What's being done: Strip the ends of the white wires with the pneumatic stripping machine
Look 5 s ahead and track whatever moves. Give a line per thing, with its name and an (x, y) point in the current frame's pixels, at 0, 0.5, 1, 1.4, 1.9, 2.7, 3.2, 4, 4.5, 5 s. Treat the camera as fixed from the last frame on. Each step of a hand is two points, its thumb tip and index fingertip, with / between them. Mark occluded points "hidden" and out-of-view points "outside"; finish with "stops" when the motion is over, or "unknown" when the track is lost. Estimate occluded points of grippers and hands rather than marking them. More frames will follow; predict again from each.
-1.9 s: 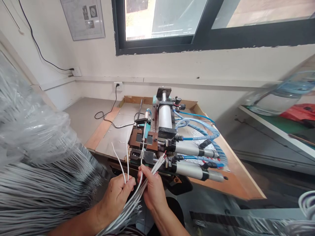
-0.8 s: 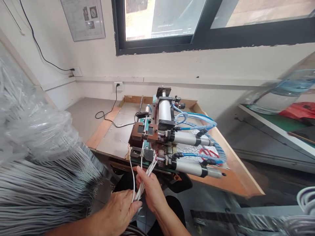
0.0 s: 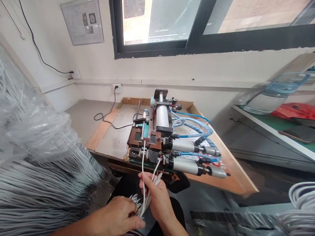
bundle of white wires: (140, 208) (135, 219) (126, 220) outside outside (28, 214) (54, 194) (54, 189) (76, 194) (98, 199)
plastic-wrapped white wire bundle: hidden hidden hidden hidden hidden outside outside outside outside (57, 167)
left hand: (142, 224)/(137, 224) (144, 200)/(142, 209) (137, 188)/(138, 195) (116, 167)/(120, 172) (18, 232)/(42, 220) outside outside outside (70, 223)/(40, 206) outside
right hand: (142, 172)/(138, 175) (142, 168)/(139, 173) (140, 176)/(137, 184) (138, 207)/(138, 217) (133, 217)/(137, 229) (53, 226)/(48, 203) (81, 203)/(70, 185) (79, 196)/(70, 178) unknown

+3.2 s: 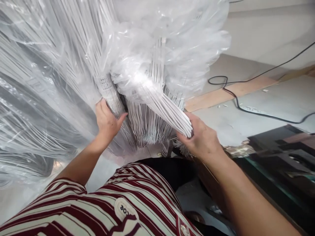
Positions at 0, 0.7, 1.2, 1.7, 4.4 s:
bundle of white wires: (165, 110) (165, 106) (179, 122) (198, 143) hidden
plastic-wrapped white wire bundle: (109, 95) (113, 102) (168, 81) (184, 90) (139, 98)
left hand: (125, 114)/(105, 98) (124, 128)/(114, 110) (207, 133)/(190, 102) (124, 123)/(121, 116) (146, 126)/(148, 110)

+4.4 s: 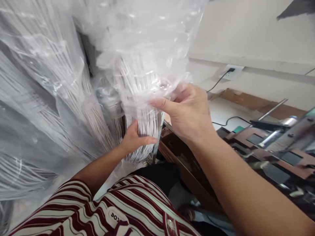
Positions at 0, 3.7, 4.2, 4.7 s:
bundle of white wires: (94, 118) (175, 172) (163, 177) (152, 181)

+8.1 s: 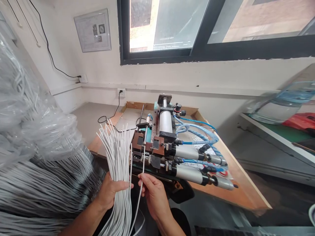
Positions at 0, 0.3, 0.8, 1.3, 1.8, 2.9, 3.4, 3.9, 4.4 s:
left hand: (130, 184)/(129, 177) (131, 183)/(129, 178) (132, 183)/(132, 177) (135, 181)/(135, 175) (134, 177)/(133, 171) (135, 184)/(136, 173) (131, 184)/(128, 179) (134, 187)/(134, 180) (132, 175)/(131, 169)
right hand: (142, 173)/(138, 177) (141, 169)/(138, 174) (141, 171)/(139, 175) (137, 170)/(136, 175) (142, 165)/(142, 171) (139, 168)/(137, 174) (139, 184)/(140, 194) (136, 179)/(134, 180) (143, 163)/(143, 167)

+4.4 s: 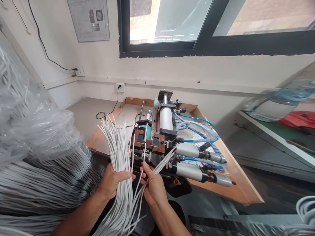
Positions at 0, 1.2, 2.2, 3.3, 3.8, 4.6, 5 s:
left hand: (132, 174)/(131, 168) (134, 177)/(132, 173) (134, 163)/(131, 158) (131, 166)/(128, 163) (131, 166)/(128, 164) (133, 170)/(131, 164) (130, 168)/(129, 163)
right hand: (143, 162)/(143, 165) (142, 165)/(140, 171) (143, 164)/(143, 169) (141, 181)/(140, 188) (139, 181)/(139, 192) (138, 183)/(137, 180) (142, 171)/(140, 174)

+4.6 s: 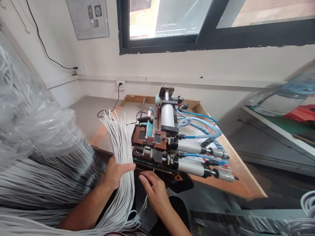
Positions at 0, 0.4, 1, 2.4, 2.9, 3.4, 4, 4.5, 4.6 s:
bundle of white wires: (125, 172) (123, 169) (124, 166) (117, 183) (120, 182) (123, 177) stops
left hand: (134, 166)/(132, 161) (132, 164)/(130, 159) (133, 160)/(130, 155) (128, 180)/(124, 175) (131, 180)/(131, 174) (131, 173)/(129, 168) (131, 174)/(131, 170) (131, 174)/(130, 169) (131, 177)/(130, 172)
right hand: (140, 178)/(139, 176) (144, 167)/(142, 170) (144, 157)/(143, 162) (137, 177)/(136, 185) (136, 168)/(132, 171) (144, 159)/(141, 161) (143, 168)/(141, 167) (144, 163)/(142, 165) (143, 163)/(141, 164)

